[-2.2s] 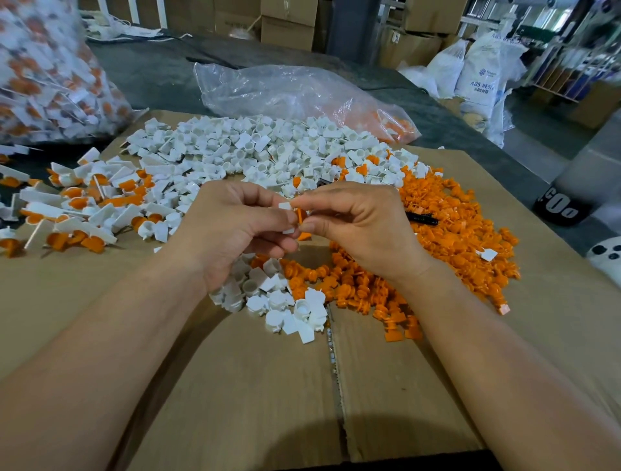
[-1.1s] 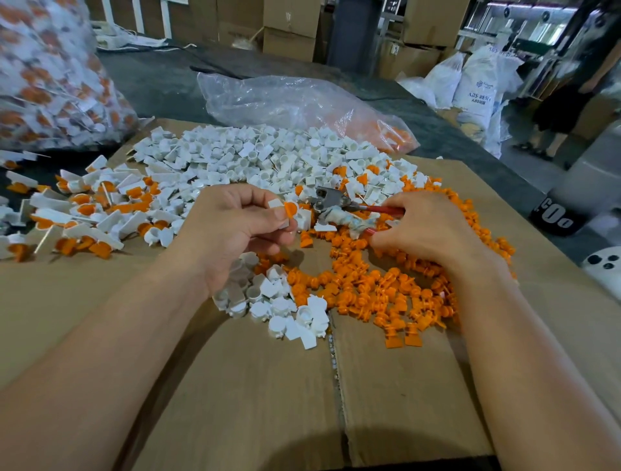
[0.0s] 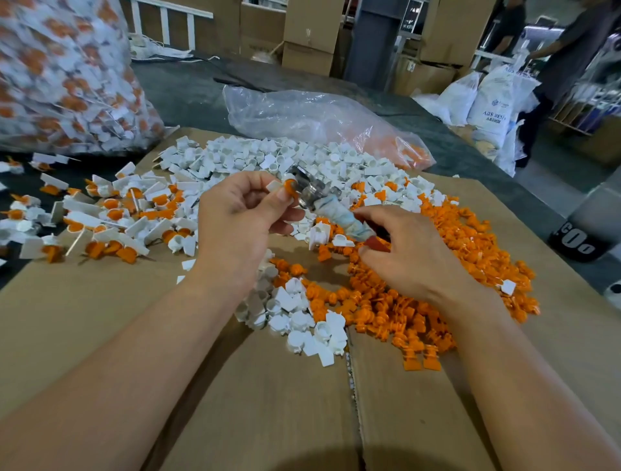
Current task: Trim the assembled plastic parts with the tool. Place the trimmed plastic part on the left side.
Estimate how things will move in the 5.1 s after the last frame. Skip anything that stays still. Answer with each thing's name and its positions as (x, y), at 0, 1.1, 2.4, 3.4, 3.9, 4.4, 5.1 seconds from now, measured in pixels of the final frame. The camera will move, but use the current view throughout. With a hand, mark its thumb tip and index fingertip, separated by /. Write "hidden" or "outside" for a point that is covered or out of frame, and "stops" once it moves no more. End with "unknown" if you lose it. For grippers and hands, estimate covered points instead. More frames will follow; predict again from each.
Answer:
pliers with red and black handles: (335, 211) (326, 218) (367, 199) (380, 224) (380, 220) (443, 246) (443, 246)
white plastic part: hidden hidden hidden hidden (280, 224) (293, 219) (293, 222)
left hand: (291, 189)/(291, 188) (277, 197)/(279, 200) (277, 195)/(282, 192) (264, 242)/(281, 229) (280, 219)/(291, 210) (296, 219)/(299, 210) (291, 222)/(297, 210)
right hand: (354, 243)/(344, 207) (347, 249)/(346, 245) (373, 231)/(381, 203) (370, 240)/(400, 223) (372, 229)/(402, 213) (286, 259)/(296, 257) (293, 261)/(286, 256)

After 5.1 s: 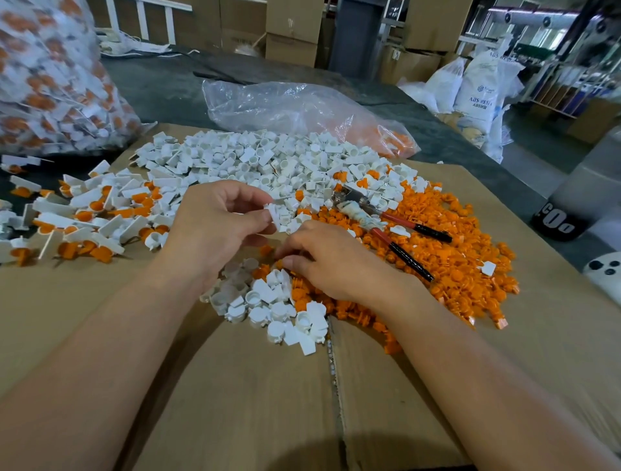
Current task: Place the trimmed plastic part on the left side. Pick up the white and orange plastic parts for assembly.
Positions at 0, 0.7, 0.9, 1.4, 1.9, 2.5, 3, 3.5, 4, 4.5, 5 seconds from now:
white plastic part: (272, 214) (287, 219) (289, 222) (296, 227) (302, 216) (281, 211) (287, 215) stops
left hand: (269, 214)/(274, 201) (288, 225)/(289, 207) (289, 227)/(295, 210) (298, 232)/(301, 219) (310, 233)/(310, 212) (291, 225)/(299, 215) (297, 235)/(293, 224) (300, 233)/(289, 225) (297, 229)/(292, 225) (302, 237)/(297, 230) (298, 233)/(291, 227)
right hand: (274, 253)/(268, 249) (307, 216)/(297, 202) (305, 217)/(298, 206) (304, 217)/(301, 216) (310, 217)/(311, 206) (287, 227)/(283, 195) (291, 232)/(287, 202) (289, 235)/(291, 194) (293, 232)/(293, 195) (297, 233)/(294, 204) (295, 235)/(295, 191)

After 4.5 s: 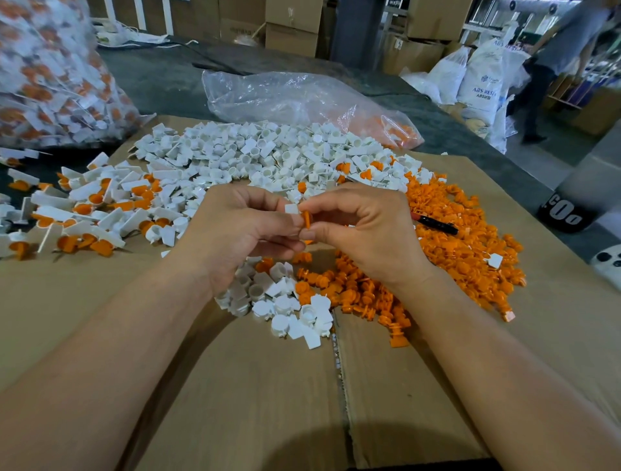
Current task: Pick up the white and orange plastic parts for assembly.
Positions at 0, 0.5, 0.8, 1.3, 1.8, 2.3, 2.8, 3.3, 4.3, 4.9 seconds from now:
pliers with red and black handles: (427, 222) (427, 222) (427, 222) (427, 222) (427, 222) (427, 222) (427, 222) (427, 222) (427, 222) (376, 214)
orange plastic part: (307, 218) (303, 213) (302, 213) (303, 212) (302, 214) (302, 218) (303, 218) (308, 214) (301, 208) (300, 206)
left hand: (306, 229)/(300, 222) (301, 225)/(295, 220) (302, 224)/(295, 217) (301, 223)/(295, 222) (302, 227)/(295, 221) (304, 233)/(295, 224) (303, 231)/(298, 221) (309, 223)/(299, 216) (301, 219)/(295, 215) (298, 215)/(296, 211)
right hand: (300, 225)/(297, 196) (298, 227)/(298, 182) (303, 223)/(297, 183) (305, 221)/(297, 186) (301, 224)/(300, 179) (301, 225)/(296, 197) (304, 225)/(294, 196) (304, 222)/(301, 180) (383, 171)/(387, 160) (367, 249)/(396, 197)

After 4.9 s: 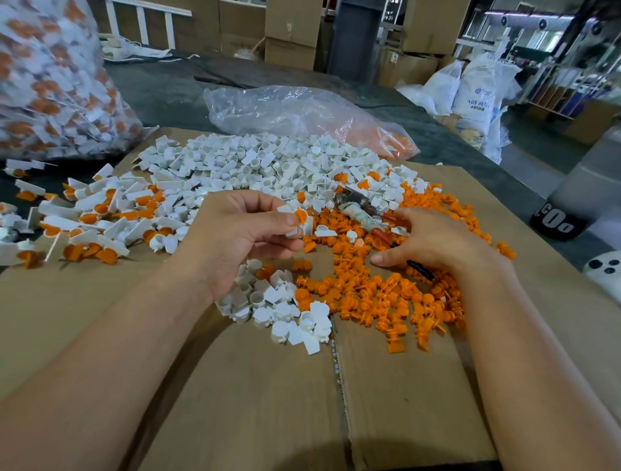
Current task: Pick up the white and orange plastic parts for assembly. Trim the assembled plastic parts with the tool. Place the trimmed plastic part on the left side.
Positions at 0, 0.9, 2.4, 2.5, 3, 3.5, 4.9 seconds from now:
pliers with red and black handles: (373, 222) (332, 180) (300, 207) (298, 205) (347, 194) (359, 205) (429, 237)
white plastic part: (288, 211) (258, 185) (245, 187) (246, 186) (186, 171) hidden hidden
orange plastic part: (300, 216) (270, 181) (256, 185) (256, 183) (193, 166) hidden hidden
left hand: (298, 224)/(296, 220) (273, 188)/(268, 185) (258, 191)/(255, 191) (258, 191)/(255, 190) (208, 173)/(216, 181) (201, 178)/(205, 174) (270, 214)/(279, 214)
right hand: (365, 257)/(392, 206) (338, 203)/(349, 182) (311, 233)/(335, 238) (308, 233)/(328, 233) (351, 214)/(370, 195) (357, 227)/(388, 212) (270, 330)/(246, 294)

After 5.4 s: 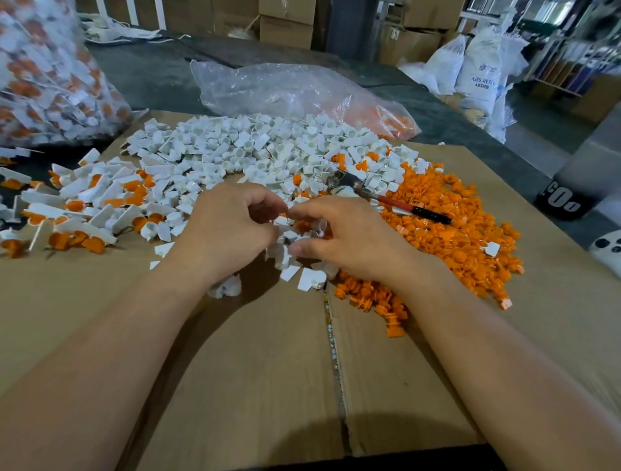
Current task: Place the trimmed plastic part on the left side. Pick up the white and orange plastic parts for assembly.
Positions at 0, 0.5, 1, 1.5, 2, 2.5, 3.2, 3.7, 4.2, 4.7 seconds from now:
white plastic part: hidden hidden hidden (289, 204) (288, 204) (295, 203) (282, 199) stops
orange plastic part: hidden hidden hidden (318, 203) (302, 204) (306, 206) (295, 205) stops
left hand: (277, 224)/(291, 206) (288, 231)/(305, 228) (296, 224)/(306, 195) (291, 199)/(294, 203) (293, 211)/(290, 207) (303, 216)/(296, 211) (286, 214)/(286, 202) (293, 216)/(291, 206) (287, 209)/(284, 199) (291, 213)/(280, 197)
right hand: (280, 241)/(279, 209) (324, 203)/(321, 204) (309, 238)/(313, 231) (309, 202)/(320, 197) (304, 205)/(305, 196) (309, 204)/(306, 201) (291, 213)/(287, 188) (291, 220)/(284, 194) (290, 222)/(283, 177) (288, 218)/(284, 175)

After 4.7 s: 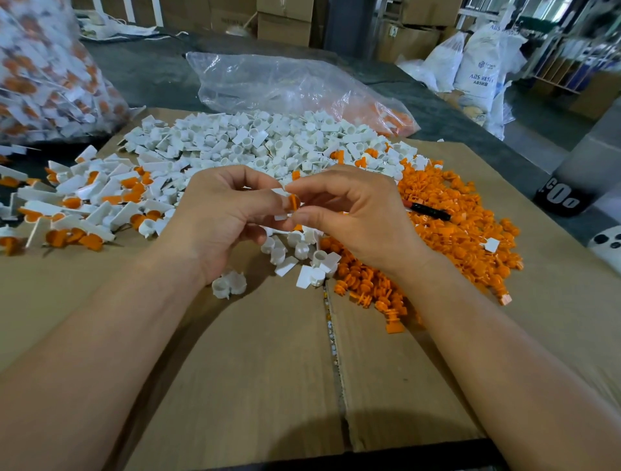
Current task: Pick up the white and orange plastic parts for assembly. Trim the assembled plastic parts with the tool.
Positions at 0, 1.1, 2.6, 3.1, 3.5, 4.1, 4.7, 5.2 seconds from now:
pliers with red and black handles: (419, 209) (419, 209) (419, 209) (367, 204) (366, 194) (342, 144) (293, 178) (287, 181)
white plastic part: (281, 195) (283, 193) (282, 196) (276, 196) (275, 193) (246, 173) (226, 157) (226, 159)
orange plastic part: (293, 202) (297, 200) (294, 201) (288, 197) (287, 195) (260, 173) (239, 155) (238, 159)
left hand: (291, 209)/(279, 193) (293, 206)/(281, 194) (290, 207)/(276, 191) (286, 203)/(273, 187) (285, 203)/(272, 184) (261, 179)/(250, 168) (240, 161)/(228, 152) (241, 164)/(229, 156)
right hand: (287, 214)/(283, 171) (287, 216)/(287, 169) (348, 192)/(364, 162) (360, 233)/(376, 183) (375, 233)/(385, 181) (349, 167)/(372, 151) (306, 208)/(319, 171) (299, 215)/(317, 205)

